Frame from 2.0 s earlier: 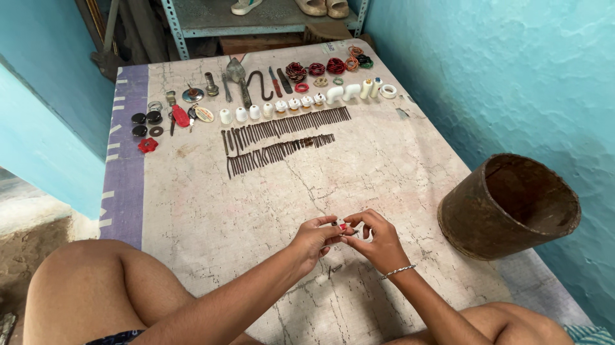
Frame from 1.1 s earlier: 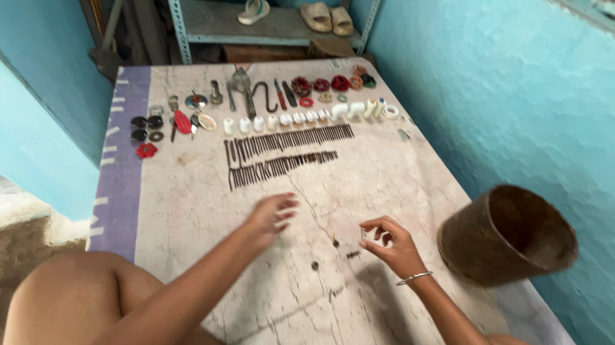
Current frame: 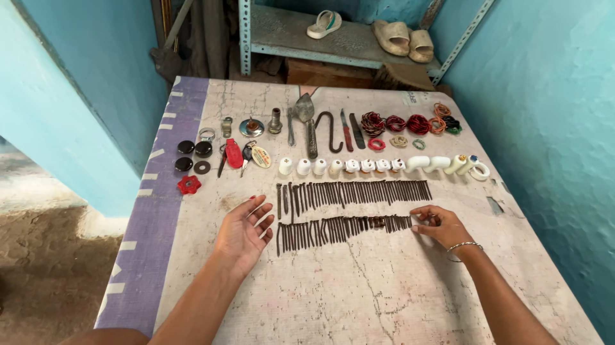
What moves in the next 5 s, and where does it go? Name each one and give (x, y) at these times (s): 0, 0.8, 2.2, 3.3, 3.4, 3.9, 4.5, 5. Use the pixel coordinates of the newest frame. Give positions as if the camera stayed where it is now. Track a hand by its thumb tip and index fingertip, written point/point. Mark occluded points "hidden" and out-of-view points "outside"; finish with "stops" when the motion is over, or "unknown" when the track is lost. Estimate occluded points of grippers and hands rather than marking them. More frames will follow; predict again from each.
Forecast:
small thin nail: hidden hidden outside (324, 328) (321, 318) (319, 310) (383, 277) (423, 220)
left hand: (254, 200)/(262, 198) (257, 205)/(265, 203) (323, 312)/(293, 282) (322, 336)/(326, 334) (318, 324)/(321, 324) (319, 313)/(320, 317) (314, 257)/(320, 262) (253, 189)/(266, 193)
right hand: (412, 231)/(411, 217) (414, 231)/(412, 218) outside (327, 340)/(319, 330) (321, 339)/(315, 320) (311, 329)/(316, 304) (381, 288)/(385, 269) (421, 229)/(420, 215)

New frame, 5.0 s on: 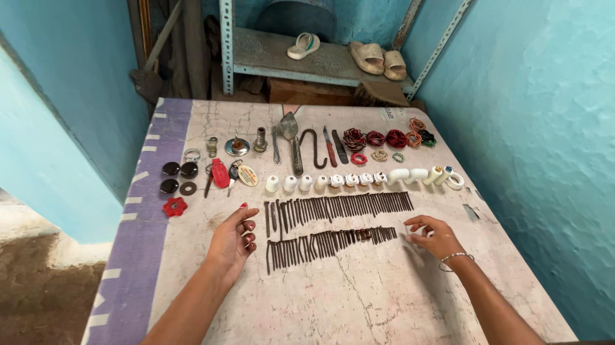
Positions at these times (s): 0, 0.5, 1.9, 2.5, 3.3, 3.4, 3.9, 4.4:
small thin nail: (407, 231) (394, 229) stops
small thin nail: hidden hidden outside outside outside outside outside (371, 331)
left hand: (244, 209)/(257, 212) (248, 209)/(262, 214) (343, 332)/(304, 307) outside/(305, 307) outside outside outside (365, 326)/(368, 336)
right hand: (406, 240)/(404, 227) (396, 238)/(394, 225) outside outside outside outside outside (379, 343)/(377, 324)

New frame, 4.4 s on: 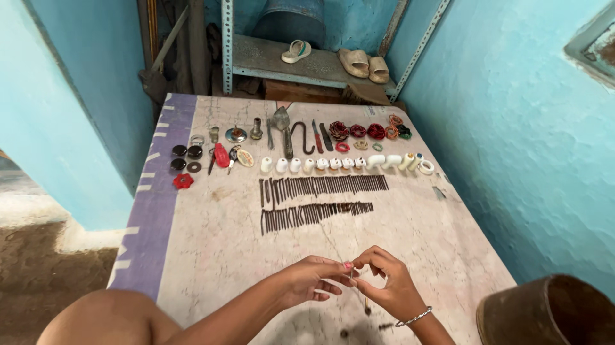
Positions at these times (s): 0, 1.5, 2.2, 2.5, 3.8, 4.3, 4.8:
small thin nail: (352, 272) (377, 210) stops
short dark screw: (385, 326) (385, 326) (385, 326) (385, 326) (393, 305) (411, 272) (394, 203)
left hand: (347, 267)/(349, 276) (256, 187)/(271, 196) (261, 189)/(275, 199) (301, 245)/(286, 248) (262, 239)/(215, 220) (267, 240)/(214, 208) (263, 222)/(216, 210)
right hand: (358, 279)/(357, 267) (377, 216)/(375, 205) (379, 212)/(377, 203) (392, 227)/(390, 222) (396, 315)/(393, 302) (416, 277)/(410, 265) (395, 211)/(393, 201)

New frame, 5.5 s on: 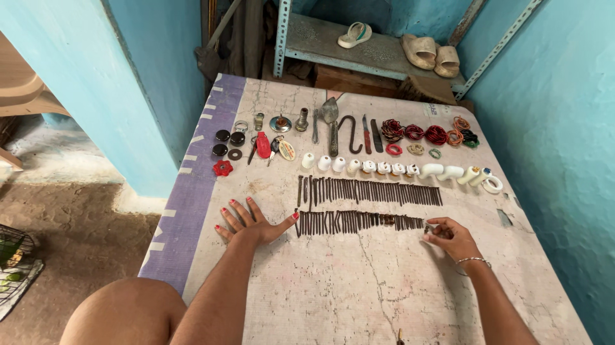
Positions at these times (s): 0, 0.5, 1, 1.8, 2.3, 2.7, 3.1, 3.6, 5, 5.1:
small metal nut: outside outside outside outside outside outside outside outside (412, 333) (412, 334)
right hand: (426, 237)/(429, 226) (426, 235)/(427, 223) (424, 232)/(424, 218) (444, 237)/(447, 231) (431, 304)/(451, 277) (430, 320)/(433, 305) outside/(412, 340) outside (399, 343)/(402, 329) (398, 342)/(400, 331)

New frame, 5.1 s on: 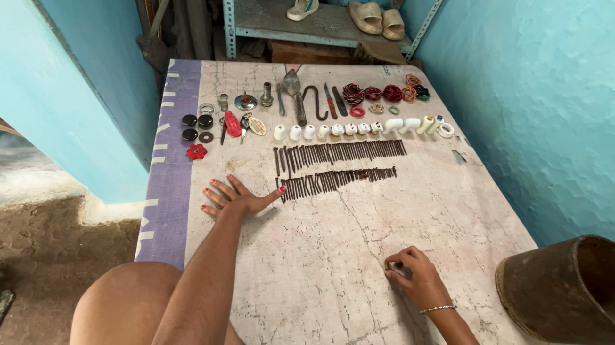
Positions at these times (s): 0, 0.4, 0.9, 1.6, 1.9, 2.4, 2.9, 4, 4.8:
tiny brass screw: (385, 266) (385, 266) (385, 266) (385, 266) (384, 268) (385, 264) (421, 198) (399, 177) (399, 175)
small dark rusty nut: (391, 265) (406, 260) stops
left hand: (282, 194)/(231, 176) (279, 195)/(230, 176) (279, 196)/(229, 177) (280, 196)/(229, 178) (279, 195)/(228, 177) (280, 197)/(228, 179) (285, 208)/(230, 181) stops
right hand: (386, 273)/(387, 264) (399, 266)/(399, 256) (405, 264)/(406, 260) (393, 266)/(393, 258) (386, 273)/(385, 265) (389, 267)/(389, 265) (427, 201)/(426, 200) (403, 178)/(402, 178) (401, 180)/(400, 179)

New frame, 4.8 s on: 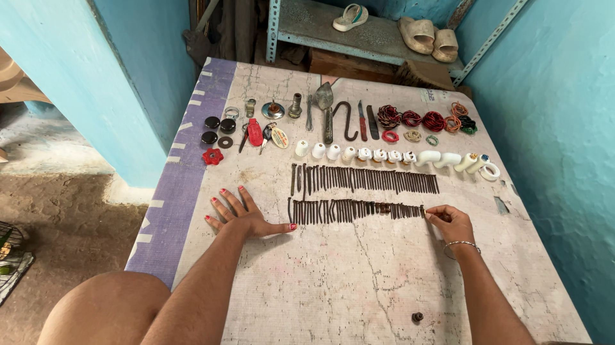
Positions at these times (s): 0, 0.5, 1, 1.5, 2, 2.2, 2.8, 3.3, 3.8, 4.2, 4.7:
small metal nut: (416, 318) (416, 318) (416, 318) (416, 318) (422, 269) (424, 253) (430, 212) stops
small dark rusty nut: (419, 315) (419, 315) (419, 315) (419, 315) (427, 268) (429, 252) (436, 211) stops
right hand: (428, 217)/(427, 215) (426, 218)/(425, 210) (426, 216)/(425, 210) (437, 254)/(432, 247) (411, 319)/(411, 314) (428, 284)/(427, 276) (430, 216)/(435, 203) (431, 217)/(435, 205) (433, 215)/(439, 203) (434, 214)/(441, 203) (436, 217)/(441, 208)

